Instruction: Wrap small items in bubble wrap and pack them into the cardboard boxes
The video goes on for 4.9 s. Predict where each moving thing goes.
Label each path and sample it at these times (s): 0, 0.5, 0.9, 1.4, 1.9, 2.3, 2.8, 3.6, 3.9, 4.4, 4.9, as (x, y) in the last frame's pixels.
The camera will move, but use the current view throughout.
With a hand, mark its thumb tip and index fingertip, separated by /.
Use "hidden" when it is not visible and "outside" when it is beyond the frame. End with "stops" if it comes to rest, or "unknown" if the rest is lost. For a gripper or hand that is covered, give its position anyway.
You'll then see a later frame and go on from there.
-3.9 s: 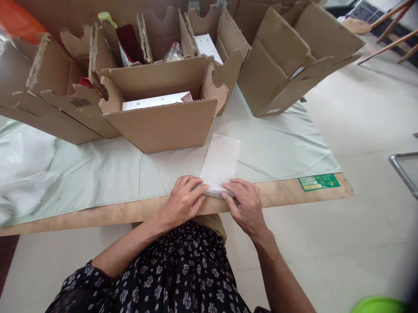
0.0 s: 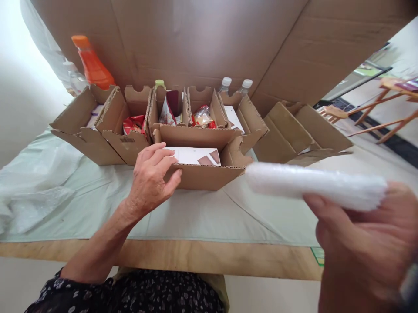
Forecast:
rolled piece of bubble wrap: (313, 184) (237, 133) (226, 150) (226, 155) (226, 159) (233, 180) (231, 180) (219, 199) (255, 213) (247, 206) (272, 190)
open cardboard box with white carton: (198, 163) (198, 163) (198, 163) (198, 163) (198, 163) (200, 175) (187, 179) (179, 196) (215, 203) (212, 202) (243, 203)
left hand: (178, 168)/(179, 165) (178, 166)/(179, 162) (177, 167)/(180, 163) (177, 168)/(179, 164) (164, 170)/(145, 141) (174, 190)/(162, 166) (155, 202)/(138, 173) (147, 212)/(134, 184) (169, 218)/(157, 186) (175, 222)/(165, 190) (196, 257)/(195, 217)
right hand: (291, 188)/(315, 183) (238, 133)/(248, 132) (222, 146)/(227, 143) (222, 156)/(227, 163) (260, 164)/(264, 150) (219, 198)/(224, 185) (222, 211)/(227, 194) (211, 226)/(220, 205) (232, 233)/(247, 212) (234, 226)/(243, 213) (258, 223)/(277, 206)

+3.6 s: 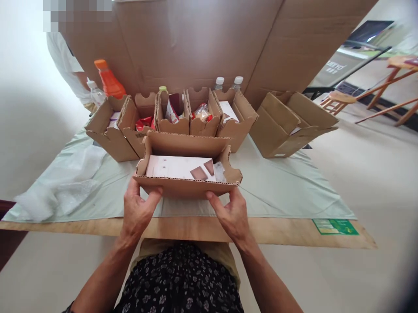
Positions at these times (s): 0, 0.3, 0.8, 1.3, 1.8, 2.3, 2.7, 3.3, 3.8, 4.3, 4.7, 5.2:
rolled piece of bubble wrap: (220, 172) (250, 179) (245, 178) (267, 164) (271, 164) (267, 156) (265, 154) (266, 149) (300, 158) (310, 154) (298, 144) (286, 137)
open cardboard box with white carton: (187, 170) (216, 173) (214, 176) (240, 175) (242, 177) (270, 190) (276, 192) (280, 187) (317, 202) (324, 196) (307, 180) (299, 170)
left hand: (164, 183)/(152, 164) (181, 188)/(170, 165) (186, 193)/(176, 170) (205, 217)/(202, 187) (207, 197)/(199, 173) (226, 234)/(235, 209) (237, 252)/(249, 217) (243, 251)/(252, 218) (231, 221)/(241, 207) (228, 220)/(239, 214) stops
right hand: (214, 191)/(221, 177) (231, 195)/(244, 180) (235, 194)/(242, 185) (256, 193)/(272, 179) (229, 225)/(247, 206) (242, 230)/(272, 223) (248, 227)/(313, 229) (253, 216)/(322, 220) (283, 233)/(380, 243) (288, 226)/(383, 233) (280, 205)/(360, 208) (268, 201)/(340, 202)

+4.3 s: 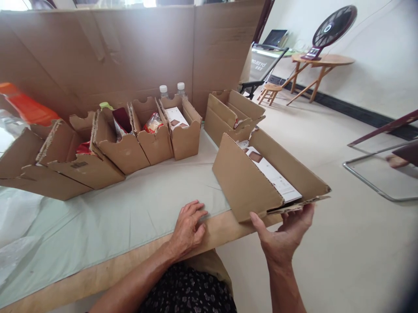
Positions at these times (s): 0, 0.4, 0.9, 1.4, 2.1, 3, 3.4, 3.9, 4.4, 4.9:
rolled piece of bubble wrap: (243, 144) (232, 136) (222, 132) hidden hidden (216, 121) (208, 114) (209, 115) (199, 105) (199, 105)
open cardboard box with white carton: (263, 178) (249, 167) (242, 161) (245, 160) (240, 156) (229, 147) (221, 136) (224, 137) (207, 114) (207, 114)
left hand: (199, 225)/(208, 215) (199, 225)/(209, 216) (201, 225)/(210, 217) (201, 225)/(210, 217) (197, 217)/(206, 206) (177, 133)/(183, 130) (180, 140)/(184, 129) (176, 147)/(182, 129) (176, 147)/(180, 133) (176, 151)/(178, 132)
right hand: (245, 214)/(306, 197) (236, 195)/(289, 180) (227, 195)/(276, 179) (237, 185)/(282, 164) (231, 179)/(274, 163) (219, 171)/(259, 154) (212, 159)/(244, 144) (213, 159)/(246, 144) (207, 156)/(215, 145) (209, 153)/(210, 143)

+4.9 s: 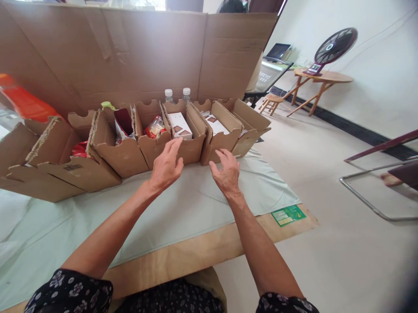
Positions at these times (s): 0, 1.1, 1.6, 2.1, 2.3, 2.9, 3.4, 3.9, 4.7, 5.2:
open cardboard box with white carton and scuffed side: (185, 131) (248, 221) (184, 177) (181, 174) (180, 174) (179, 171) (168, 173) (166, 175) (164, 177) (163, 178)
left hand: (178, 159)/(181, 139) (176, 233)/(171, 202) (157, 208)/(152, 205) (155, 207)/(148, 199) (155, 207)/(150, 202) (153, 214)/(148, 193) (154, 214)/(149, 190) (154, 216)/(151, 192) (156, 213)/(149, 188) (158, 215)/(149, 187)
right hand: (212, 162)/(213, 152) (301, 271)/(316, 232) (217, 192)/(216, 174) (211, 160)/(211, 157) (218, 171)/(215, 163) (209, 191)/(212, 187) (203, 193)/(208, 190) (202, 191)/(208, 191) stops

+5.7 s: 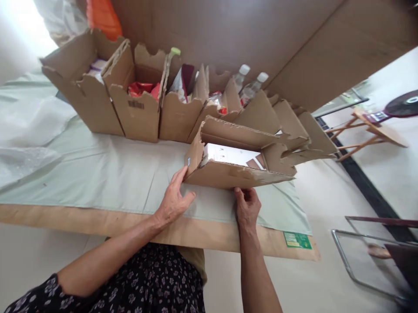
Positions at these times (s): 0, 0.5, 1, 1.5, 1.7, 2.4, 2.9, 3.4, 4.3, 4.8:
open cardboard box with white carton and scuffed side: (234, 159) (259, 149) (255, 150) stops
rectangular bubble wrap sheet: (25, 162) (25, 162) (25, 162) (25, 162) (25, 162) (43, 164) (199, 211) (167, 185) (166, 188) (169, 188)
left hand: (191, 192)/(189, 166) (206, 174)/(206, 150) (204, 176)/(202, 153) (199, 202)/(199, 180) (125, 192)/(133, 178) (40, 165)/(54, 159) (177, 227)/(180, 228) (143, 185)/(140, 181) (136, 183)/(130, 182) (134, 178)/(131, 182)
right hand: (237, 187)/(239, 189) (253, 178)/(251, 178) (251, 178)/(249, 179) (226, 198)/(226, 191) (212, 205)/(215, 195) unknown

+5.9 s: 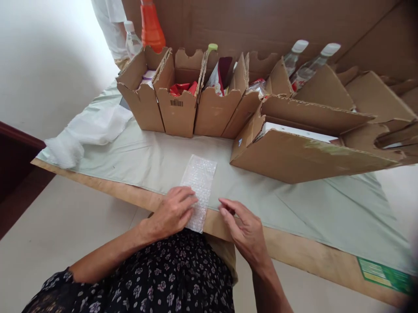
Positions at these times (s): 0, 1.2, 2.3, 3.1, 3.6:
rectangular bubble wrap sheet: (198, 190) (196, 191) (193, 190) (200, 182) (201, 176)
left hand: (191, 205)/(198, 202) (190, 208)/(199, 206) (177, 210)/(183, 202) (184, 211)/(191, 204) (184, 197)/(191, 190)
right hand: (220, 209)/(213, 200) (192, 174)/(188, 164) (202, 167)/(200, 158) (204, 217)/(199, 205) (207, 196)/(201, 193)

